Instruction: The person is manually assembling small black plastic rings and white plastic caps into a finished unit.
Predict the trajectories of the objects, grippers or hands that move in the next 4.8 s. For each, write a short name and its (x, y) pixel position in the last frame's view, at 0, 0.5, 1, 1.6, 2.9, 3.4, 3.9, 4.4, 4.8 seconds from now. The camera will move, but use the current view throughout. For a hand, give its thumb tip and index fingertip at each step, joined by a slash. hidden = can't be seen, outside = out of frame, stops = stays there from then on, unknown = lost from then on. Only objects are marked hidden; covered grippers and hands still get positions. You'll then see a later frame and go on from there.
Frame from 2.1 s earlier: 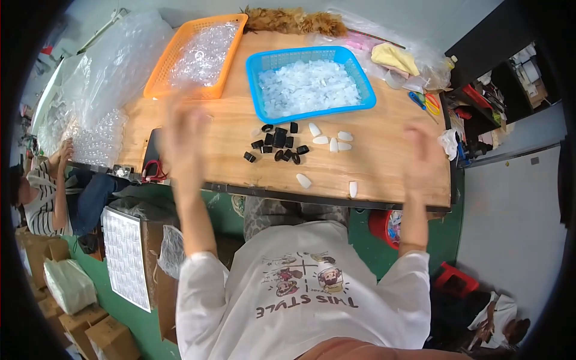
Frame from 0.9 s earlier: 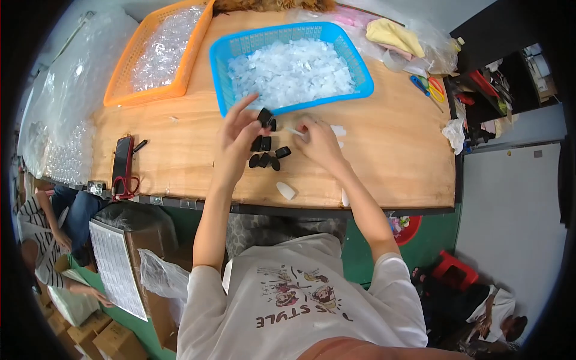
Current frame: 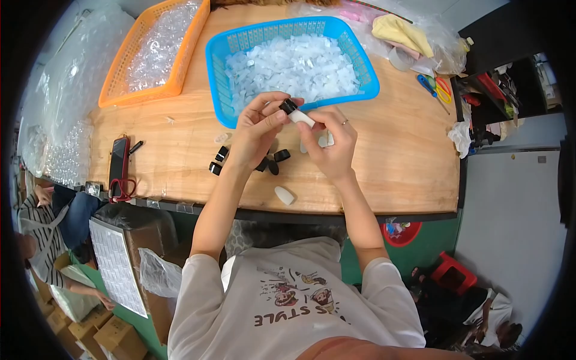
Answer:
black plastic ring: (288, 106) (295, 109) (294, 114) (305, 111) (309, 129) (323, 115) (301, 114) (225, 94) (183, 105)
white plastic cap: (301, 118) (308, 113) (306, 119) (309, 112) (303, 130) (303, 118) (287, 120) (224, 95) (193, 106)
left hand: (282, 112)/(284, 97) (292, 116)/(290, 102) (286, 109)/(287, 109) (286, 110)/(292, 110) (286, 121)/(289, 119) (260, 105)/(294, 109) (295, 116)/(296, 105) (218, 98)/(225, 81) (179, 108)/(191, 92)
right hand: (299, 123)/(307, 117) (302, 118)/(307, 113) (293, 124)/(304, 106) (304, 122)/(331, 110) (298, 141)/(325, 140) (315, 128)/(343, 111) (301, 125)/(319, 102) (302, 132)/(299, 128) (292, 123)/(286, 114)

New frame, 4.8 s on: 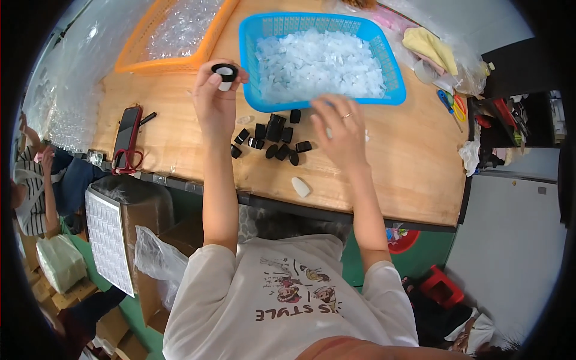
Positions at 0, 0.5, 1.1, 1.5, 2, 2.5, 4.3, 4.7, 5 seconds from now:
black plastic ring: (225, 72) (262, 72) (293, 82) (297, 82) (296, 84) (294, 85) (289, 83) (270, 72) (272, 74)
white plastic cap: (225, 79) (260, 76) (293, 83) (297, 82) (296, 84) (294, 85) (289, 83) (270, 73) (272, 75)
left hand: (209, 78)/(224, 64) (255, 73)/(263, 67) (294, 93)/(292, 74) (297, 93)/(297, 76) (298, 96)/(297, 78) (297, 96)/(293, 78) (293, 96)/(290, 77) (274, 82)/(267, 67) (276, 85)/(270, 69)
right hand: (320, 114)/(317, 105) (319, 85)/(318, 81) (310, 91)/(308, 87) (317, 83)/(316, 80) (332, 62)/(334, 60) (316, 85)/(320, 78) (318, 90)/(305, 82) (362, 76)/(355, 69) (348, 88)/(339, 87)

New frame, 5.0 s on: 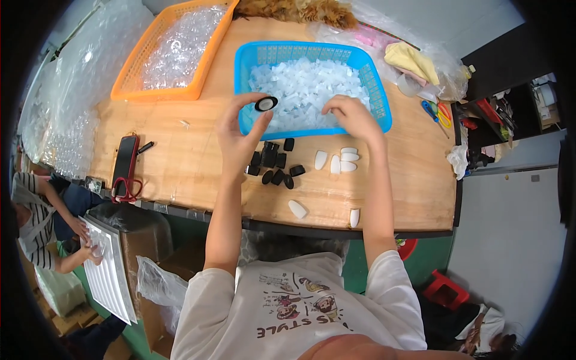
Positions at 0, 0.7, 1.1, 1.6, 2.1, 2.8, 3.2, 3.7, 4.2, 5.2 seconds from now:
black plastic ring: (265, 103) (289, 109) (287, 112) (290, 115) (289, 122) (294, 123) (355, 138) (366, 153) (376, 165) (376, 165)
white plastic cap: (265, 104) (289, 110) hidden hidden hidden hidden hidden hidden (375, 157) (375, 157)
translucent plastic insert: (326, 112) (295, 106) (290, 111) (292, 117) (292, 124) (297, 126) (353, 142) hidden hidden hidden
white plastic cap: (320, 159) (320, 159) (320, 159) (320, 159) (320, 159) (320, 159) (320, 159) (320, 159) (318, 152) (336, 124)
left hand: (269, 114)/(263, 99) (289, 119)/(285, 101) (285, 119)/(285, 104) (284, 117)/(286, 105) (284, 122)/(286, 116) (284, 124)/(291, 112) (295, 127)/(297, 119) (271, 137)/(270, 126) (233, 125)/(231, 125) (302, 148)/(299, 140)
right hand: (337, 110)/(328, 110) (304, 116)/(299, 109) (300, 120)/(297, 110) (296, 114)/(294, 104) (297, 121)/(296, 113) (300, 125)/(299, 117) (359, 138)/(358, 136) (347, 158)/(347, 157) (319, 154)/(325, 148) (335, 122)/(336, 115)

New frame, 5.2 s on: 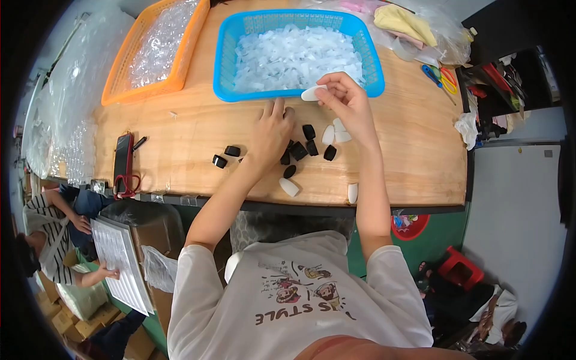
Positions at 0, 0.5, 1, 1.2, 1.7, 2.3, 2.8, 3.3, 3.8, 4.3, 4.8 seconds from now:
black plastic ring: hidden (282, 103) (278, 101) (279, 102) (279, 105) (282, 111) (283, 113) (278, 120) (283, 116) (285, 104) (272, 104)
white plastic cap: (313, 93) (305, 90) (288, 102) (290, 103) (289, 108) (283, 110) (285, 112) (280, 119) (286, 115) (275, 109) (270, 104)
left hand: (291, 123)/(287, 116) (278, 110)/(285, 95) (271, 106)/(271, 94) (272, 108)/(271, 93) (269, 106)/(274, 103) (268, 103)/(273, 100) (269, 116)/(274, 103) (267, 119)/(267, 106) (268, 116)/(269, 107) (268, 105)/(276, 97) (266, 107)/(266, 97)
right hand: (317, 91)/(319, 84) (308, 96)/(314, 85) (291, 107)/(298, 102) (291, 107)/(298, 102) (286, 111)/(291, 102) (280, 117)/(283, 100) (282, 122)/(286, 101) (278, 129)/(281, 106) (283, 122)/(288, 99) (288, 114)/(286, 96) (310, 67)/(306, 61)

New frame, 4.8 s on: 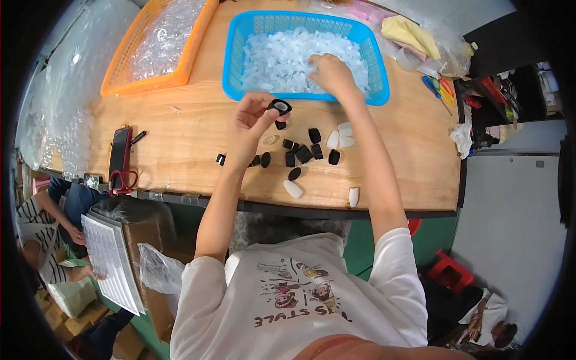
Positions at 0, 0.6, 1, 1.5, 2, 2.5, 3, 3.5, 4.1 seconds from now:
black plastic ring: (280, 106) (290, 116) (295, 119) (295, 120) (295, 120) (279, 108) (293, 116) (297, 113) (297, 120)
white plastic cap: (281, 106) (287, 116) (296, 119) (296, 119) (289, 114) (282, 108) (289, 105) (296, 103) (297, 106)
translucent plastic insert: hidden (312, 111) (298, 120) (295, 121) (294, 119) (294, 118) (293, 116) (293, 118) (295, 127)
left hand: (274, 109)/(274, 98) (290, 130)/(286, 109) (293, 134)/(291, 113) (292, 133)/(290, 114) (292, 132)/(292, 114) (277, 119)/(270, 100) (291, 125)/(290, 110) (291, 123)/(290, 106) (292, 129)/(282, 115)
right hand: (315, 71)/(311, 65) (315, 109)/(322, 99) (302, 126)/(306, 121) (308, 125)/(299, 122) (307, 124)/(298, 121) (274, 146)/(266, 143) (304, 121)/(303, 119) (296, 119)/(300, 107) (297, 132)/(301, 112)

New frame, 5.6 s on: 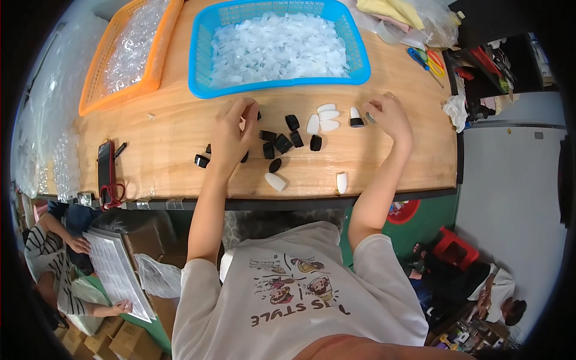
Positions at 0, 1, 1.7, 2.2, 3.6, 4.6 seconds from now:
black plastic ring: (257, 114) (260, 104) (262, 106) (266, 103) (267, 111) (248, 99)
white plastic cap: (329, 115) (276, 109) (274, 107) (273, 105) (267, 110) (246, 103)
left hand: (254, 109)/(255, 107) (256, 107)/(261, 91) (260, 111)/(265, 90) (250, 105)/(247, 88) (252, 109)/(254, 109) (248, 99)/(252, 86)
right hand: (370, 105)/(372, 103) (275, 111)/(281, 105) (273, 110)/(279, 104) (265, 116)/(275, 99) (267, 120)/(277, 101) (303, 65)/(309, 59)

